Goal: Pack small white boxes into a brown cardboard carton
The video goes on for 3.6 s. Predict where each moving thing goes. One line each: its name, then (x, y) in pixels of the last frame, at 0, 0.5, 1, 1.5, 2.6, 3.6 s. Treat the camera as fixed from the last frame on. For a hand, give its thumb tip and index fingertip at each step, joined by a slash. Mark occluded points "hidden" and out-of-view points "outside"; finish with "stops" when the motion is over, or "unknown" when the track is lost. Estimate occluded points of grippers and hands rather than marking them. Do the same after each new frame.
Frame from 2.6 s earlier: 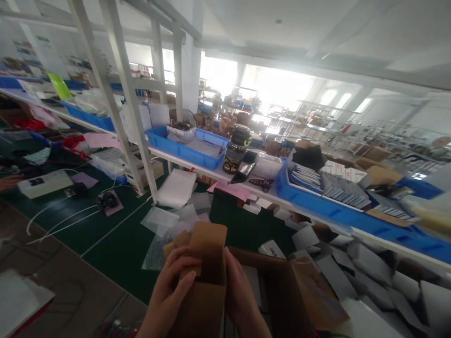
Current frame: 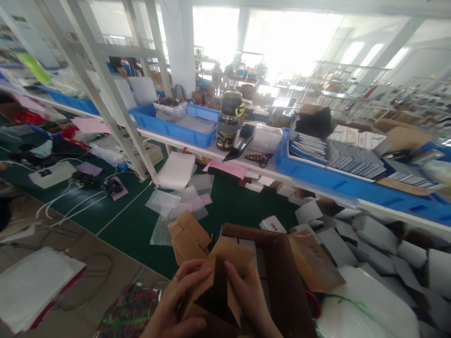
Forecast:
small brown folding cardboard box: (217, 291) (207, 300) (195, 307) (188, 318) (262, 250) (268, 259)
left hand: (201, 321)/(206, 275) (199, 303)/(194, 256) (197, 311)/(200, 271) (183, 306)/(198, 280) (225, 304)/(218, 311) (228, 302)/(221, 309)
right hand: (224, 261)/(218, 260) (224, 310)/(209, 269) (207, 310)/(192, 285) (199, 311)/(182, 291) (257, 248)/(269, 240) (263, 267)/(259, 251)

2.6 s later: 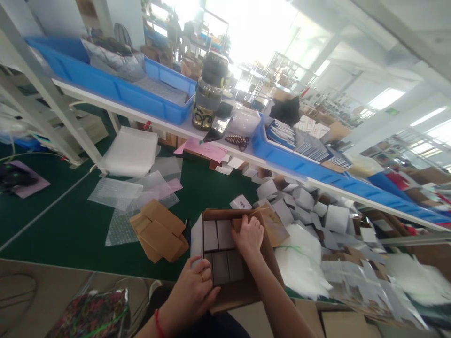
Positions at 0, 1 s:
right hand: (237, 227)/(246, 218) (240, 242)/(235, 229)

